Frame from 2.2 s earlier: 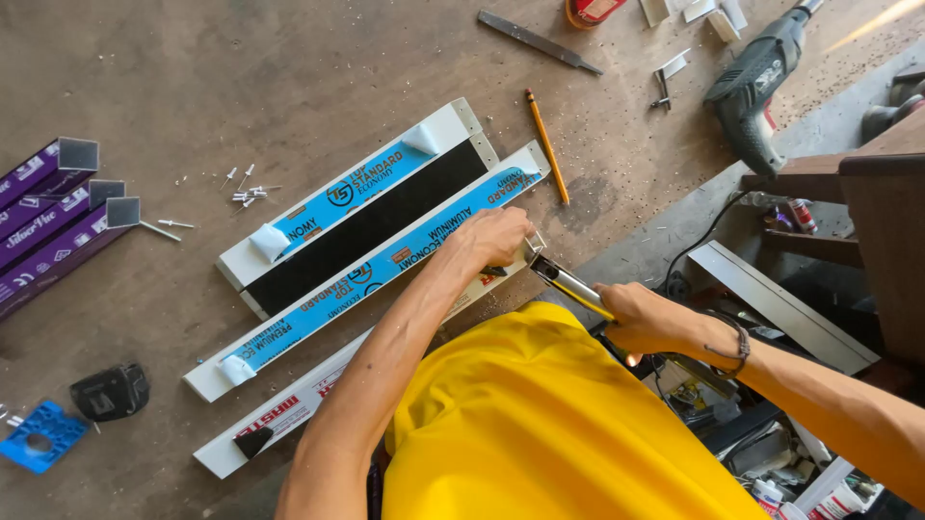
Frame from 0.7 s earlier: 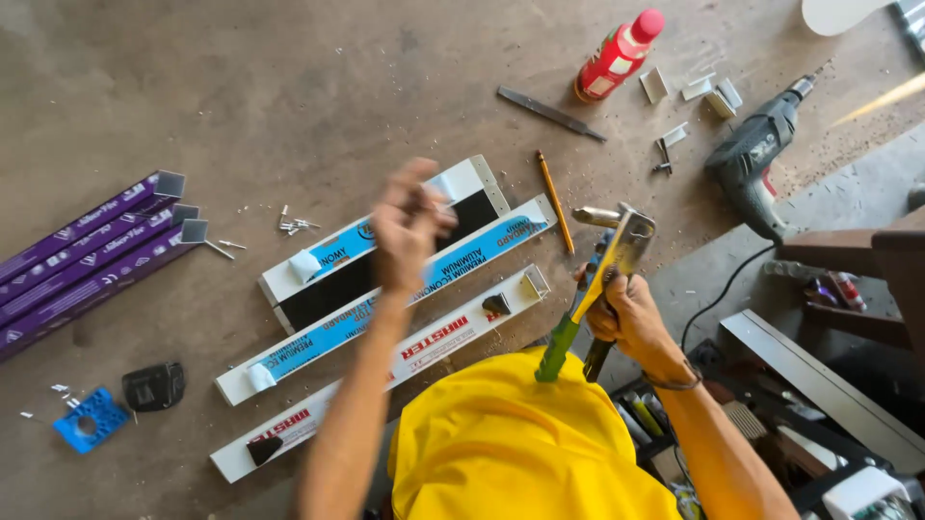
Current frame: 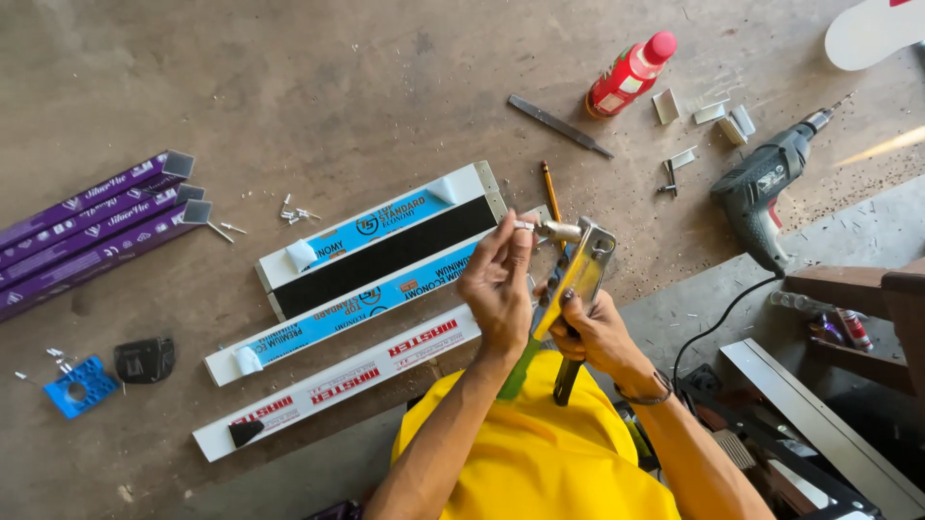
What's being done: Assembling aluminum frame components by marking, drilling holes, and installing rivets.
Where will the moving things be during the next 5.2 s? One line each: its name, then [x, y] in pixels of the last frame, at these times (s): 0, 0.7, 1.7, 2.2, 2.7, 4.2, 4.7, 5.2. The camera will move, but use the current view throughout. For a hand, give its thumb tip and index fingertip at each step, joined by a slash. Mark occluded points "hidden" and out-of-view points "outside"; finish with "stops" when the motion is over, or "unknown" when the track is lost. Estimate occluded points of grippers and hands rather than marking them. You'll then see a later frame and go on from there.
hand rivet gun with green and black handles: [575, 283] [611, 256] [621, 198] stops
dark gray corded power drill: [760, 176] [760, 176] [841, 202] [599, 370] [578, 347] [731, 368] [787, 205] [770, 170]
white blind rivet: [528, 225] hidden [607, 136] stops
left hand: [525, 239]/[511, 212] [554, 223]/[521, 183] [493, 314]/[521, 286] [493, 307]/[515, 294] [496, 303]/[515, 296] [492, 304]/[514, 294] [495, 315]/[524, 276] [290, 231]/[294, 216]
right hand: [570, 287]/[554, 313] [616, 299]/[609, 255] [795, 254]/[884, 203] [598, 415]/[600, 347] [574, 387]/[578, 324] [764, 437]/[756, 380] [755, 239]/[821, 196] unknown

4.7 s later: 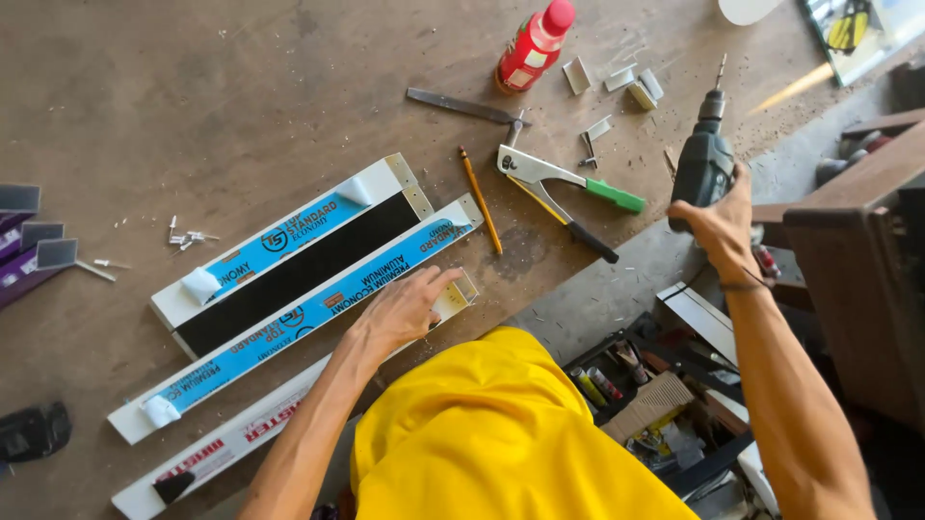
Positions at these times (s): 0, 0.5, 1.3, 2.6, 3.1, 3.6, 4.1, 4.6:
hand rivet gun with green and black handles: [543, 179] [543, 179] [554, 185] [493, 318] [497, 314] [498, 310] [491, 314] [493, 317]
dark gray corded power drill: [702, 170] [680, 137] stops
left hand: [437, 318]/[460, 274] [188, 262]/[190, 244] [210, 202]/[194, 195] [439, 307]/[469, 274] [436, 307]/[463, 280] [437, 303]/[465, 281] stops

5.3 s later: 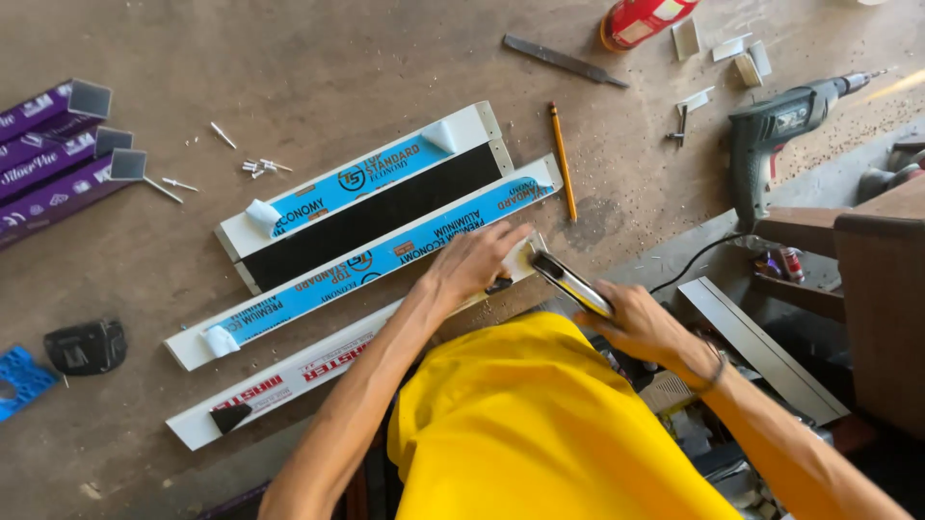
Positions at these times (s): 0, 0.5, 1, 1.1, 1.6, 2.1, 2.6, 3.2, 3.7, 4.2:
hand rivet gun with green and black handles: [581, 289] [701, 357] [711, 243] [710, 220] [643, 176] [626, 179] stops
dark gray corded power drill: [781, 116] [781, 116] [781, 116] [781, 116] [781, 116] [781, 116] [781, 116] [781, 116] [825, 109] [697, 356]
white aluminum profile with red MASTER lettering: [350, 344] [361, 338] [220, 335] [248, 354] [368, 334] [383, 344] stops
left hand: [505, 270]/[532, 231] [465, 323]/[450, 283] outside [120, 420]/[110, 438] [334, 336]/[295, 343] [431, 268]/[411, 243] [268, 171]/[266, 173] [266, 180]/[255, 186] [528, 284]/[520, 244] [560, 277]/[534, 252]
right hand: [587, 325]/[598, 311] [699, 375]/[700, 366] [710, 273]/[707, 257] [713, 242]/[710, 213] [640, 182]/[641, 180] [633, 190]/[636, 172] [631, 229]/[633, 226] [616, 188]/[621, 184] [784, 136]/[872, 76] [704, 402]/[705, 315]

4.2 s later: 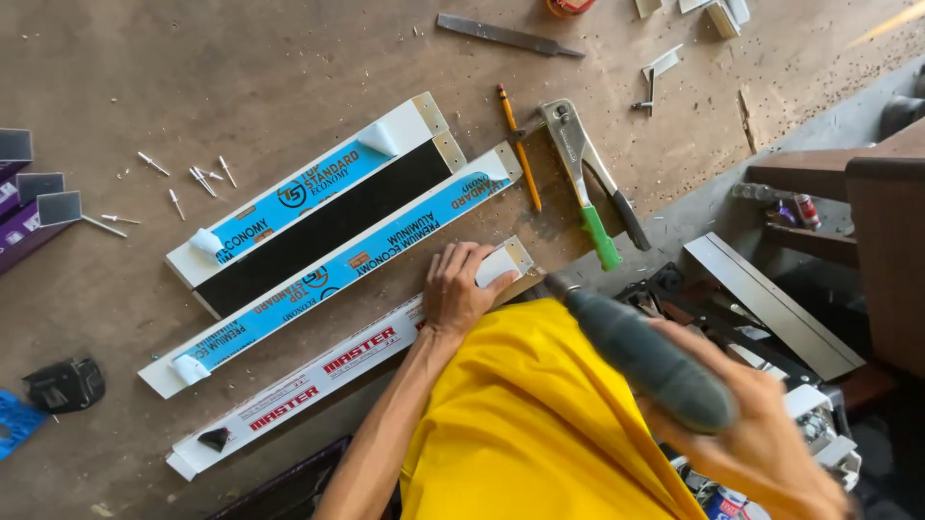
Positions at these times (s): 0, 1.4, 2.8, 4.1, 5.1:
dark gray corded power drill: [650, 361] [561, 344] [554, 344] [552, 342] [545, 335]
right hand: [651, 415]/[650, 322] [558, 390]/[563, 305] [559, 399]/[538, 301] [576, 380]/[518, 316] [575, 361]/[512, 316]

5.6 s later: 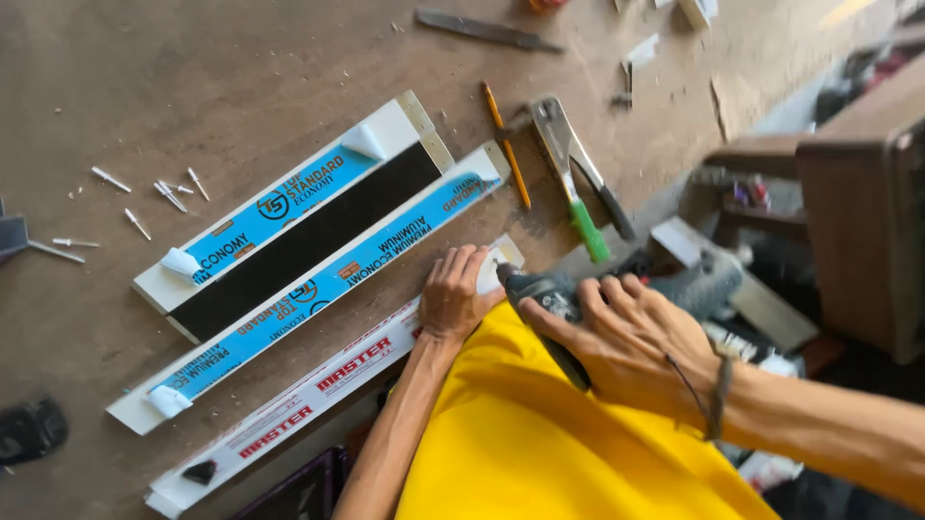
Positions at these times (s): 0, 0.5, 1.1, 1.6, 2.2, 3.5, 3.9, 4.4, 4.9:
dark gray corded power drill: [561, 315] [626, 356] [598, 353] [584, 352] [572, 347] [572, 342] [573, 341] [582, 338] [573, 338]
left hand: [501, 281]/[485, 249] [486, 258]/[489, 246] [509, 278]/[490, 246] stops
right hand: [576, 351]/[523, 301] [633, 412]/[621, 315] [613, 399]/[590, 315] [606, 395]/[571, 312] [606, 393]/[556, 306] [609, 382]/[543, 327] [602, 376]/[543, 325] [611, 380]/[552, 319] [606, 376]/[546, 314]

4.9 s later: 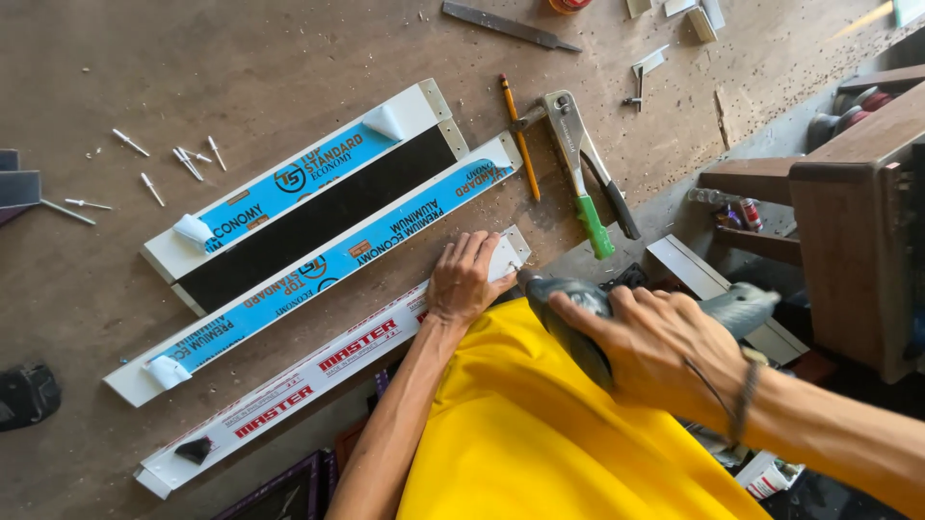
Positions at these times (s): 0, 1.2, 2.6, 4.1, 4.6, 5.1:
dark gray corded power drill: [578, 321] [553, 265] [545, 297] [568, 314] [585, 300] [554, 258]
drill chuck key: [637, 91] [637, 91] [559, 202] [599, 214] [585, 200] hidden
left hand: [513, 273]/[496, 234] [523, 241]/[528, 213] [525, 215]/[552, 230] [554, 236]/[566, 260] [566, 221]/[575, 248] [526, 158]/[556, 193]
right hand: [609, 359]/[553, 297] [643, 120]/[647, 86] [569, 207]/[557, 202] [634, 221]/[594, 249] [605, 185]/[596, 236] [572, 143]/[570, 157]

